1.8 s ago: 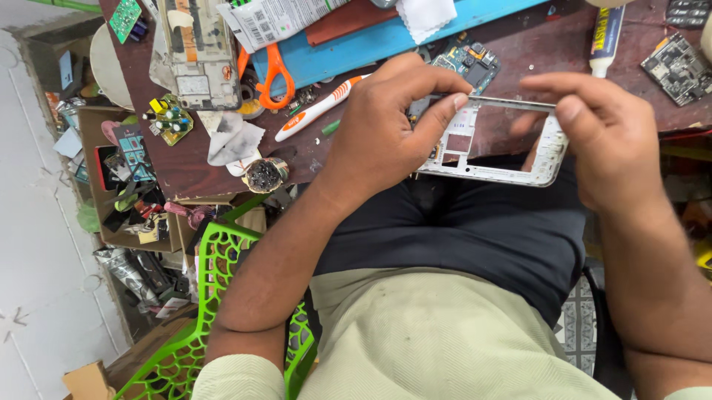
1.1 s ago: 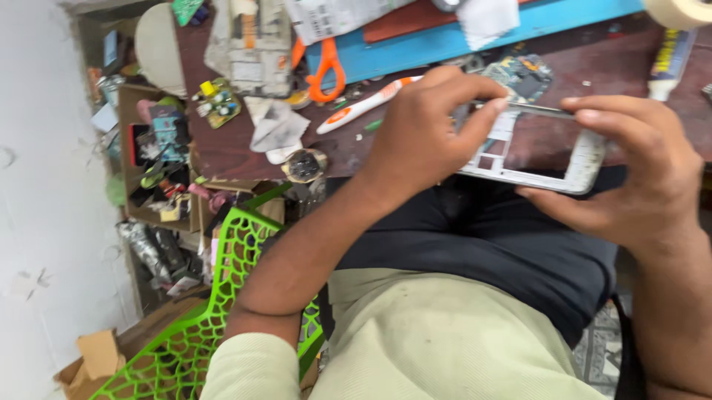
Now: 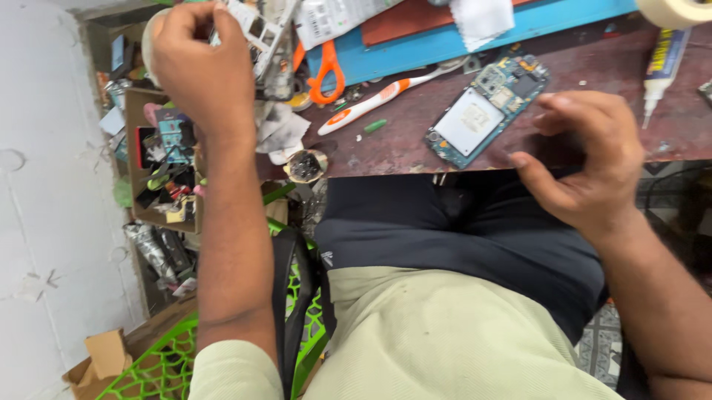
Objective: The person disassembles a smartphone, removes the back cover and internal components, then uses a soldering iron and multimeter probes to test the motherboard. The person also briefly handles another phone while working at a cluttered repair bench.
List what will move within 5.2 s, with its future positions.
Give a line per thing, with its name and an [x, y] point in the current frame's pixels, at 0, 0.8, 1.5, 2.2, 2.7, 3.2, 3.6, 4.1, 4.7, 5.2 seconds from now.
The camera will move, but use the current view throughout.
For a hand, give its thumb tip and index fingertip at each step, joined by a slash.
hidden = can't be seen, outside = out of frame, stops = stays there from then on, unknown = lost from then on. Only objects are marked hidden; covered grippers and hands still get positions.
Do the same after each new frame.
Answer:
white phone housing frame: [265, 24] [253, 7] stops
opened phone with exposed blue motherboard: [487, 109] [494, 107] [502, 133] [538, 127] [545, 139] [544, 140] [536, 134] [528, 132] [529, 134] [488, 97]
left hand: [218, 10]/[214, 19] [480, 156]/[462, 85] [485, 134]/[478, 120] [508, 145]/[528, 90] [508, 155]/[527, 108] [505, 158]/[522, 113] [496, 151]/[513, 80] [497, 143]/[513, 71] [502, 145]/[518, 73] [464, 115]/[459, 51]
right hand: [517, 146]/[558, 98] [597, 112]/[628, 87] [576, 111]/[610, 72] [569, 131]/[588, 73] [568, 157]/[612, 63] [561, 162]/[605, 67] [554, 155]/[606, 63] [702, 116]/outside outside [673, 104]/outside

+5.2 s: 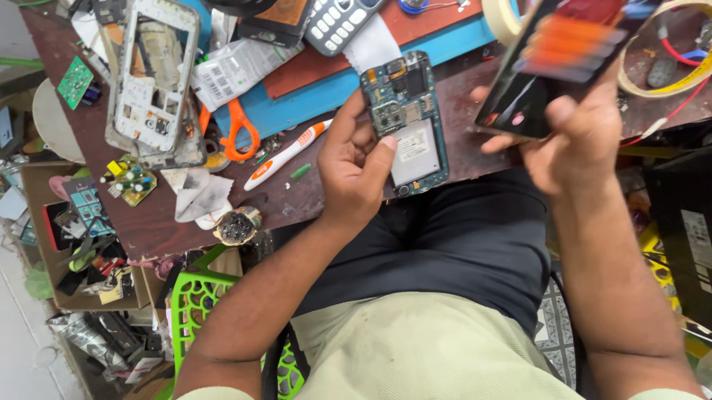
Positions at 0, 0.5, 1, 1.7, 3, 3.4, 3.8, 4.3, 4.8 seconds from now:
opened phone with exposed blue motherboard: [405, 124] [402, 136] [408, 138] [413, 138] [409, 136] [413, 120] [412, 121] stops
large smartphone with lit screen: [562, 56] [513, 72] [512, 69] [516, 66] [513, 72] [514, 74] [511, 76] stops
left hand: [390, 141]/[371, 84] [387, 152]/[366, 93] [390, 156]/[370, 98] [396, 154]/[380, 96] [389, 151]/[381, 97] [394, 139]/[378, 87] stops
right hand: [555, 105]/[573, 22] [482, 154]/[522, 64] [482, 156]/[530, 51] [488, 145]/[531, 44] [498, 148]/[527, 48] [502, 147]/[525, 49] [501, 146]/[528, 54] [501, 149]/[529, 52] [495, 150]/[525, 54]

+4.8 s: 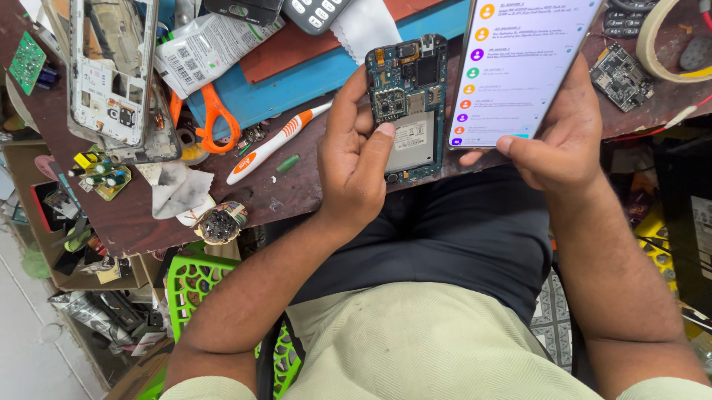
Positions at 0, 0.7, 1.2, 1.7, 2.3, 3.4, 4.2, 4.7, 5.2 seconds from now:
opened phone with exposed blue motherboard: [407, 110] [405, 110] [397, 111] [389, 115] stops
large smartphone with lit screen: [520, 58] [539, 65] [549, 50] [561, 78] [546, 43] [527, 65] [579, 80] [547, 73] [546, 78]
left hand: [387, 129]/[374, 72] [388, 130]/[372, 72] [377, 130]/[365, 73] [369, 130]/[357, 68] [374, 132]/[360, 70] [370, 136]/[358, 74] [365, 136]/[351, 73] [364, 134]/[349, 70] [367, 133]/[345, 74]
right hand: [502, 139]/[541, 29] [476, 136]/[566, 12] [621, 96]/[554, 24] [705, 71]/[544, 57] [484, 141]/[546, 46] [477, 139]/[516, 63] [669, 127]/[495, 91] [613, 102]/[504, 55] [568, 105]/[510, 62]

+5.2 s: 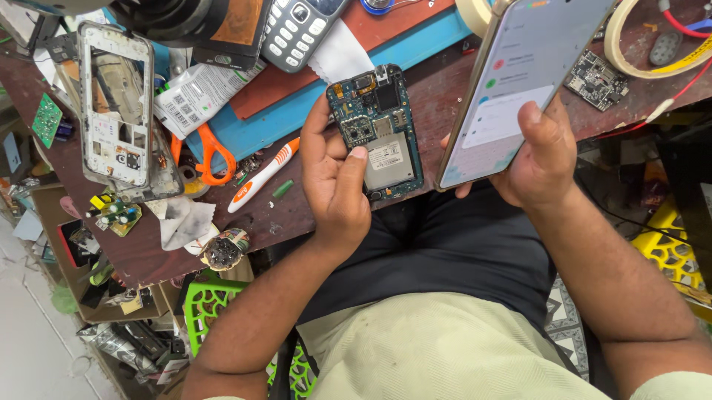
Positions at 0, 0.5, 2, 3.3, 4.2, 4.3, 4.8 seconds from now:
opened phone with exposed blue motherboard: [376, 133] [378, 132] [383, 131] [402, 132] [401, 130] [401, 133] [390, 140]
large smartphone with lit screen: [518, 87] [503, 69] [653, 38] [518, 74] stops
left hand: [358, 152]/[332, 99] [363, 152]/[334, 95] [366, 146]/[343, 92] [387, 147]/[361, 80] [343, 306]/[335, 255] [333, 313]/[323, 259] [359, 303]/[342, 244]
right hand: [542, 110]/[486, 73] [500, 155]/[504, 43] outside [422, 155]/[420, 102] [426, 149]/[414, 111] [424, 152]/[412, 114] [415, 163]/[403, 123]

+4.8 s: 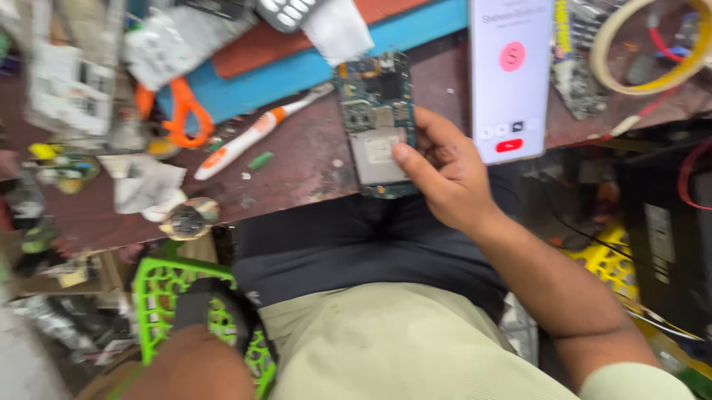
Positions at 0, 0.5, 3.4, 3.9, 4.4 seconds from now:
opened phone with exposed blue motherboard: [378, 124] [376, 153] [379, 138] stops
left hand: [328, 289]/[317, 227] [390, 300]/[369, 208] outside outside unknown

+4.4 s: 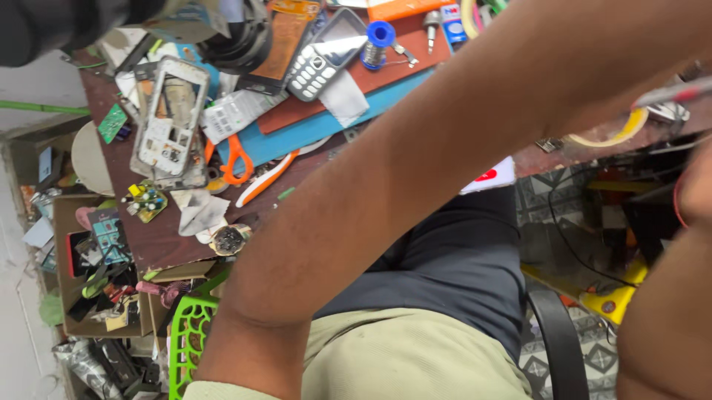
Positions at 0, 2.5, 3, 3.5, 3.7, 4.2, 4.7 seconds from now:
red probe wire: hidden [373, 115] [369, 120] [356, 116] [354, 120] [363, 124] [363, 127]

